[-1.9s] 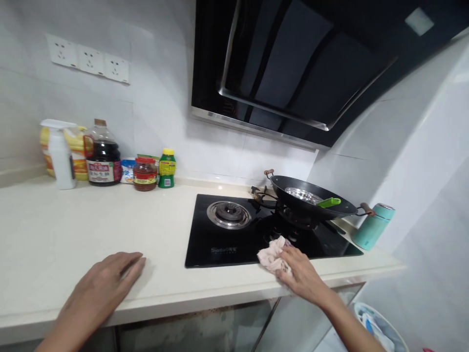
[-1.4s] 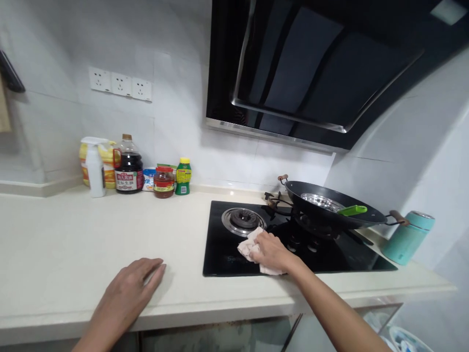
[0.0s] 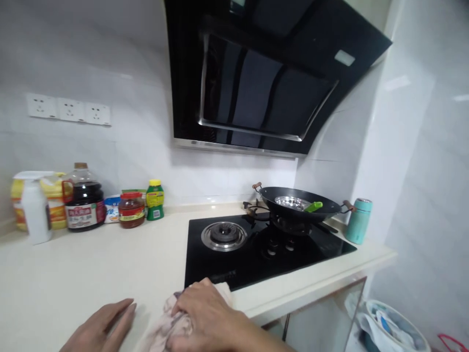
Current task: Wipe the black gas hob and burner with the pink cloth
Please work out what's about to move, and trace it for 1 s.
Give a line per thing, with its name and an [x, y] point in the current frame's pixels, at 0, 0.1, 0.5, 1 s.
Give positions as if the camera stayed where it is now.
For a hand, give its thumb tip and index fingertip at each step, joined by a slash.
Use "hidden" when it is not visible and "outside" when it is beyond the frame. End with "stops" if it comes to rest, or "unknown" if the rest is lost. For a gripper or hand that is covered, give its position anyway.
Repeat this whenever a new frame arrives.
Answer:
pink cloth with purple band: [183, 318] [204, 313] [286, 285] [174, 328]
right hand: outside/[177, 317] [195, 335]/[198, 308] [279, 279]/[283, 283] [163, 337]/[174, 317]

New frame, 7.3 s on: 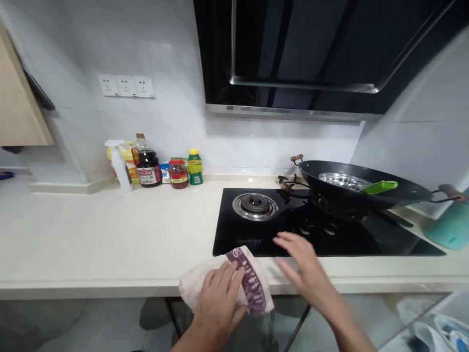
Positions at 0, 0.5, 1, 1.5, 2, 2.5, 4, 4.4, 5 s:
pink cloth with purple band: [227, 282] [274, 286] [170, 289] [97, 293] [212, 290] [242, 289] [118, 249] [160, 215] [205, 201]
left hand: [245, 302]/[243, 271] [293, 297]/[294, 275] [186, 308]/[185, 276] [91, 311]/[107, 276] [228, 300]/[225, 276] [250, 300]/[257, 283] [149, 232]/[147, 223] [182, 202]/[176, 199] [219, 197]/[214, 191]
right hand: [279, 262]/[274, 243] [295, 251]/[286, 247] [289, 258]/[286, 250] [284, 260]/[283, 249] [285, 259]/[284, 249] [288, 258]/[286, 251] unknown

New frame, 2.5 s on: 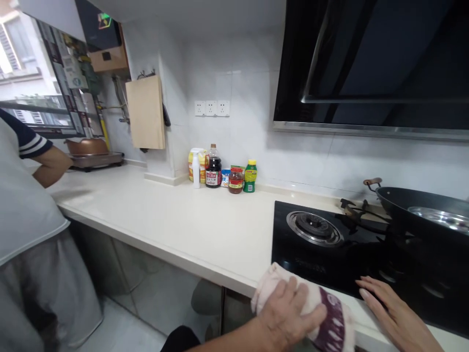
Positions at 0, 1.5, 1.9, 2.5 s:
pink cloth with purple band: [304, 305] [194, 228] [221, 209] [258, 205]
left hand: [313, 320]/[325, 306] [215, 222]/[212, 213] [240, 202]/[233, 198] [272, 204]/[267, 197]

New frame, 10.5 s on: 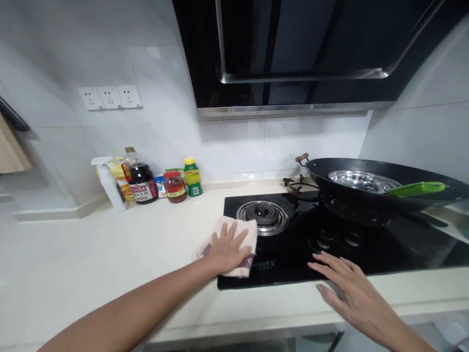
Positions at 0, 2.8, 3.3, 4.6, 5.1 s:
pink cloth with purple band: [231, 246] hidden [260, 251] hidden [287, 227]
left hand: [251, 246]/[247, 230] [218, 248]/[224, 245] stops

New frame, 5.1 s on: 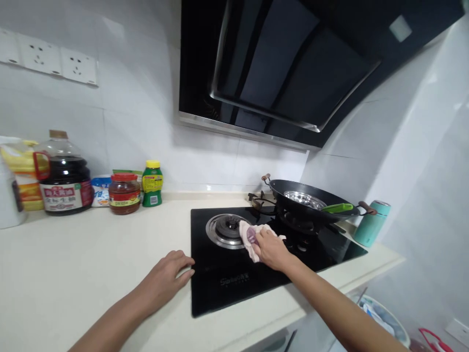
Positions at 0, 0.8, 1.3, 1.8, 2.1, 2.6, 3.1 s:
pink cloth with purple band: [258, 240] [311, 266] [312, 239] [287, 230] [288, 231] [279, 236] [255, 242]
right hand: [254, 245]/[255, 239] [323, 277]/[319, 271] [310, 236]/[313, 236] [288, 231]/[289, 226] [282, 232]/[283, 232] [267, 238]/[272, 236] [240, 263]/[246, 245]

